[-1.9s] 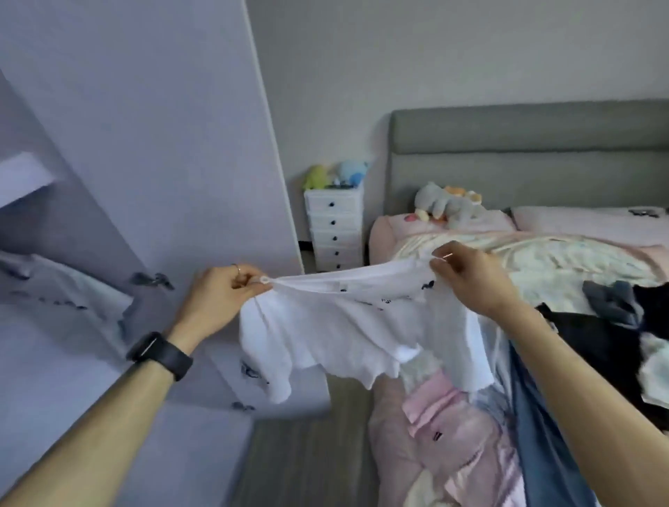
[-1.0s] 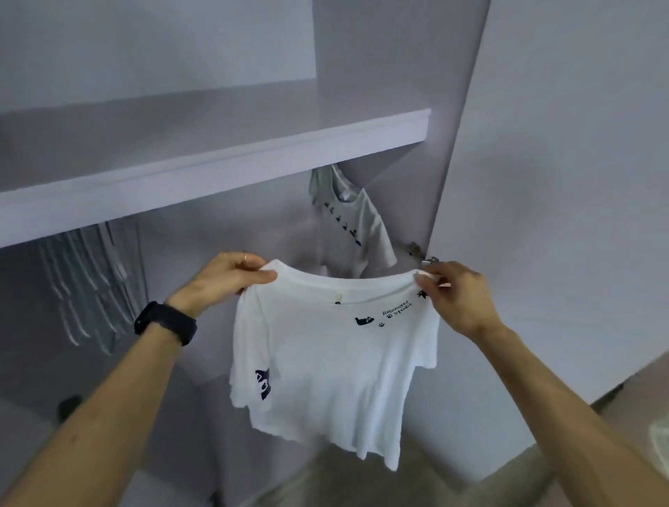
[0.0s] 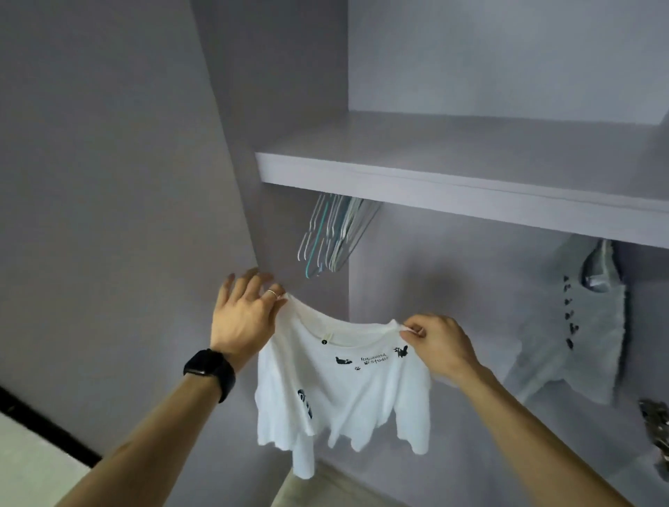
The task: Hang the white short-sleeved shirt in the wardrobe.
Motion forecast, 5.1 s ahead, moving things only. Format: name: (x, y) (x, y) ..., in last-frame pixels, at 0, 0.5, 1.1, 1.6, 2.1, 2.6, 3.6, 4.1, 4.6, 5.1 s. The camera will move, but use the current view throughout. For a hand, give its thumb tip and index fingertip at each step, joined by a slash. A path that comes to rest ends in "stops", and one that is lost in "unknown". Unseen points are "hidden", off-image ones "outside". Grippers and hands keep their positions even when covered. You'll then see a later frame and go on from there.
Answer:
white short-sleeved shirt with black cat prints: (340, 385) (236, 362) (247, 372) (262, 389) (332, 481) (372, 474) (355, 423) (354, 400) (385, 391) (393, 405)
pale mint wire hanger: hidden (350, 226) (356, 224) (388, 302) (379, 383) (438, 393) (390, 322) (401, 315) (434, 312) (445, 309)
left hand: (280, 299)/(276, 297) (216, 274)/(229, 263) (227, 284)/(238, 267) (266, 316)/(265, 313) (336, 390)/(345, 389) (377, 383)/(391, 380) (322, 270)/(320, 271) (286, 258)/(287, 257) (297, 250)/(298, 252) (296, 258)/(298, 255)
right hand: (405, 331)/(409, 336) (346, 236)/(353, 242) (357, 230)/(359, 238) (395, 338)/(398, 362) (424, 442)/(414, 452) (472, 339)/(458, 355) (428, 311)/(428, 320) (442, 308)/(438, 326) (459, 298)/(461, 317) (457, 286)/(468, 304)

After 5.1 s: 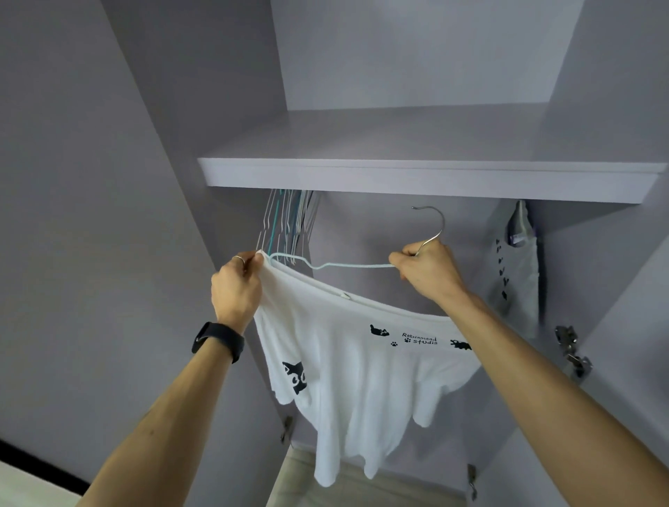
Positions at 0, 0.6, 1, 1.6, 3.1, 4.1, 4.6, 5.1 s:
white short-sleeved shirt with black cat prints: (358, 371) (372, 348) (372, 346) (313, 386) (335, 393) (437, 370) (446, 321) (455, 298)
pale mint wire hanger: (392, 280) (387, 271) (367, 256) (325, 291) (328, 315) (423, 279) (460, 257) (497, 223)
left hand: (253, 254)/(255, 252) (283, 236)/(287, 236) (324, 265)/(323, 266) (320, 276)/(319, 284) (346, 288)/(341, 298) (412, 222)/(413, 173) (421, 194)/(415, 160) (416, 194)/(414, 162)
right hand: (399, 258)/(411, 273) (390, 243)/(397, 259) (356, 225)/(381, 240) (400, 306)/(397, 307) (392, 323)/(388, 320) (466, 295)/(469, 299) (479, 275)/(478, 280) (501, 233)/(507, 235)

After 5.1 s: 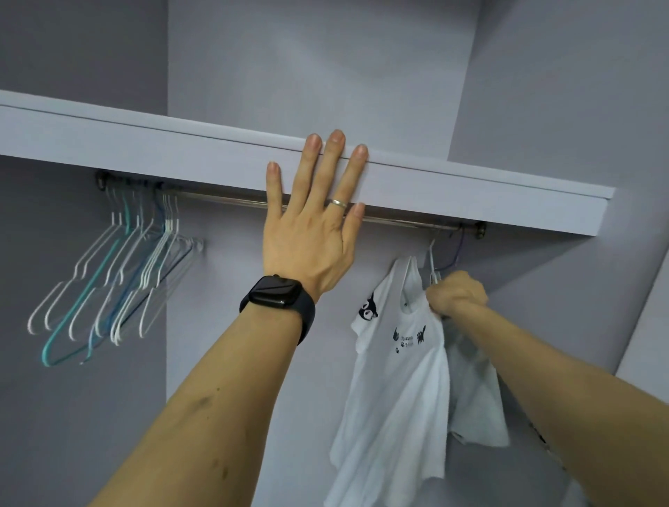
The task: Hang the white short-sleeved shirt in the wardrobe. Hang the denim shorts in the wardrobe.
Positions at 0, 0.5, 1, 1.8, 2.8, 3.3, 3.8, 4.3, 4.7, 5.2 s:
white short-sleeved shirt with black cat prints: (397, 387) (417, 399) (436, 408) stops
pale mint wire hanger: (431, 280) (430, 288) (491, 245) hidden hidden hidden hidden hidden hidden hidden
left hand: (351, 203)/(351, 147) (351, 205)/(348, 154) (358, 388)/(352, 317) unknown
right hand: (435, 293)/(442, 296) (433, 342)/(441, 333) (540, 405)/(526, 381) unknown

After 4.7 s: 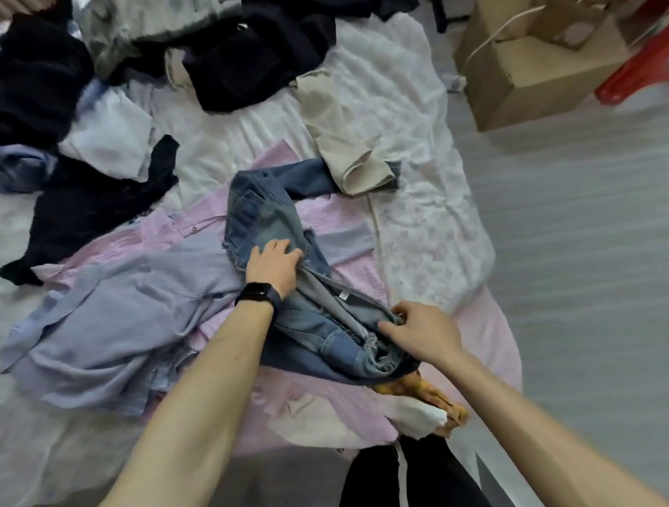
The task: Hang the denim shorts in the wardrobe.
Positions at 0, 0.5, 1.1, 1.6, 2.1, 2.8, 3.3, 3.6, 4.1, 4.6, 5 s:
frayed blue denim garment: (308, 282) hidden hidden hidden outside outside outside outside outside outside outside
left hand: (289, 265)/(299, 253) outside unknown
right hand: (380, 318)/(391, 321) (284, 158)/(287, 144) unknown

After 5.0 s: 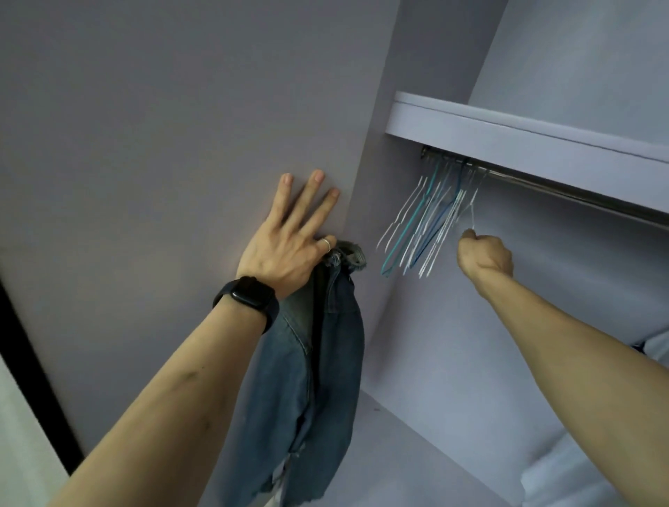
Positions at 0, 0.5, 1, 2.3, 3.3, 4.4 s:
frayed blue denim garment: (308, 376) (329, 372) outside outside outside outside
white wire hanger: (468, 214) (574, 272) (599, 415) outside outside outside
left hand: (324, 243)/(325, 231) (341, 270)/(342, 254) (465, 440)/(475, 415) (528, 483)/(519, 466) (402, 394)/(399, 391) (537, 416)/(522, 414)
right hand: (474, 233)/(472, 248) (604, 317)/(607, 363) outside (586, 489)/outside outside outside

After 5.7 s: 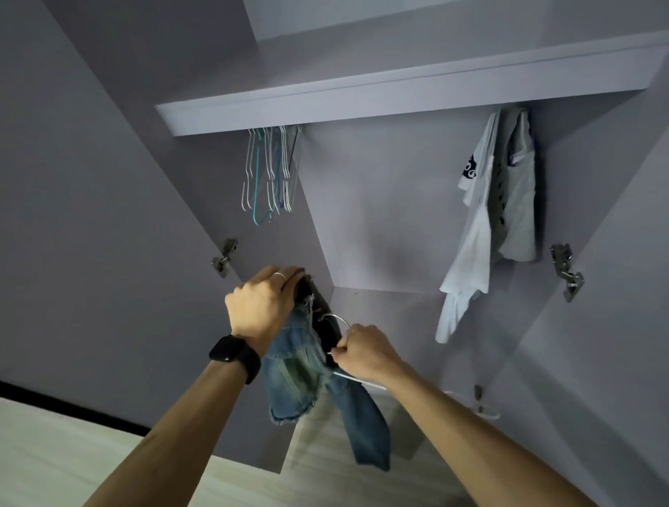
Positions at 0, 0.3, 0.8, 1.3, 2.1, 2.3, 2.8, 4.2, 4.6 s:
frayed blue denim garment: (314, 366) (303, 333) (292, 332) (297, 346) (316, 327) (317, 313) (321, 293) (320, 273) (328, 266)
white wire hanger: (366, 374) (357, 337) (334, 330) (313, 308) (343, 310) (355, 275) (320, 170) (276, 199) (301, 194)
left hand: (297, 272)/(294, 272) (312, 300)/(312, 288) (241, 237)/(244, 229) (267, 256)/(267, 244) (311, 262)/(319, 258) (318, 235)/(340, 225) (281, 182)/(285, 166) (229, 196)/(241, 184) (249, 187)/(265, 173)
right hand: (334, 343)/(335, 355) (342, 307)/(336, 312) (333, 305)/(327, 317) (310, 298)/(311, 313) (323, 268)/(319, 279) (341, 242)/(349, 239) (326, 255)/(321, 241) (354, 218)/(364, 215) (367, 217)/(393, 209)

